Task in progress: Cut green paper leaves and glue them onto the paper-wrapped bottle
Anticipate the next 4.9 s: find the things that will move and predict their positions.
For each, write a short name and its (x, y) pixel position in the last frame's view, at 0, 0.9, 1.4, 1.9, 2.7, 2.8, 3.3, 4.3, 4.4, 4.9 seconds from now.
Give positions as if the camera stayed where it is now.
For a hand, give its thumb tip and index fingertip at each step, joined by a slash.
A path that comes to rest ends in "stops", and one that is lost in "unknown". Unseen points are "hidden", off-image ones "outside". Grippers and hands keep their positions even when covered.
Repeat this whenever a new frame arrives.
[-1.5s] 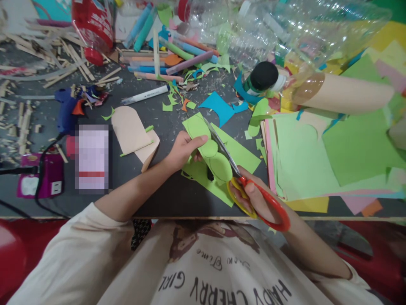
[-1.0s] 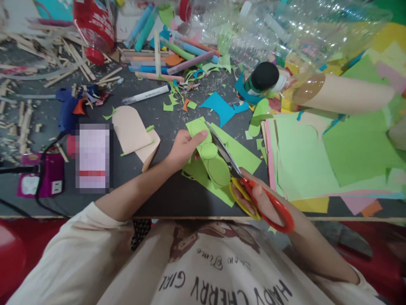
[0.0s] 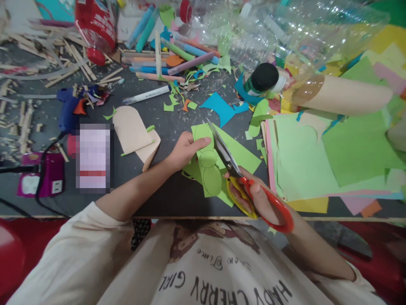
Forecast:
green paper leaf cutout: (208, 159) (201, 162) (201, 164) (199, 163) (203, 156) (203, 156) (206, 160) (204, 128) stops
scissors with red and yellow handles: (241, 180) (244, 180) (247, 180) (250, 180) (277, 156) (281, 148) (282, 139) stops
left hand: (211, 139)/(203, 154) (217, 141)/(207, 156) (219, 147)/(207, 161) (217, 146)/(208, 161) (215, 138)/(208, 150) (215, 139)/(208, 149) (227, 153)/(208, 158) (216, 135)/(204, 144) (218, 137)/(204, 149) (226, 147)/(206, 155)
right hand: (256, 186)/(225, 183) (266, 191)/(229, 183) unknown

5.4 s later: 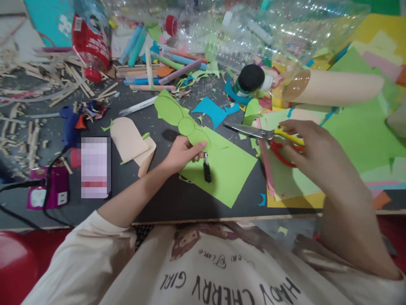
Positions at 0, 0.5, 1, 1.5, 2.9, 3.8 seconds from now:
green paper leaf cutout: (186, 125) (188, 122) (172, 135) (172, 136) (174, 143) (177, 132)
scissors with red and yellow handles: (272, 137) (272, 140) (262, 177) (242, 182) hidden (240, 178)
left hand: (214, 144)/(200, 158) (212, 145)/(201, 152) (206, 139)/(204, 158) (206, 138)/(205, 156) (209, 143)/(208, 161) (211, 143)/(206, 159)
right hand: (278, 143)/(271, 131) (278, 150)/(270, 136) (264, 187)/(255, 191) (243, 191)/(231, 191) unknown

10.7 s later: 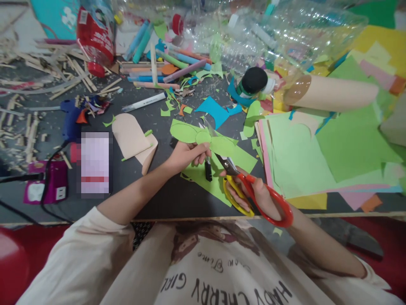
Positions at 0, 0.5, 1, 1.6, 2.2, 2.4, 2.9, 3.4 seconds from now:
scissors with red and yellow handles: (238, 175) (236, 176) (238, 177) (244, 179) (246, 180) (248, 182) stops
left hand: (215, 145)/(207, 159) (211, 144)/(206, 159) (211, 143)/(203, 160) (209, 144)/(200, 159) (203, 142)/(196, 154) (201, 140)/(197, 150) stops
right hand: (261, 179)/(219, 179) (257, 183)/(220, 180) (256, 184)/(223, 181) (251, 187)/(229, 182) (258, 192)/(232, 185) (260, 195)/(237, 190) (259, 198)/(239, 192) (257, 198)/(239, 193)

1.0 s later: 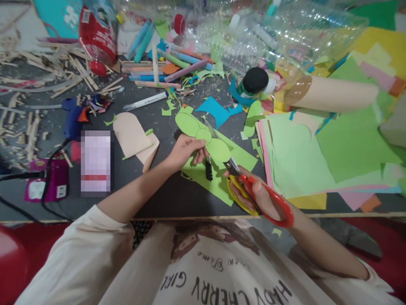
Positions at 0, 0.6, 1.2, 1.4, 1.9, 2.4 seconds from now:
scissors with red and yellow handles: (239, 176) (244, 178) (247, 180) (248, 182) stops
left hand: (212, 142)/(204, 159) (210, 143)/(201, 158) (204, 141)/(197, 153) (203, 140)/(198, 150) stops
right hand: (256, 183)/(223, 180) (252, 186)/(230, 181) (259, 192)/(233, 184) (261, 194)/(237, 189) (260, 197)/(239, 192) (258, 197)/(240, 193)

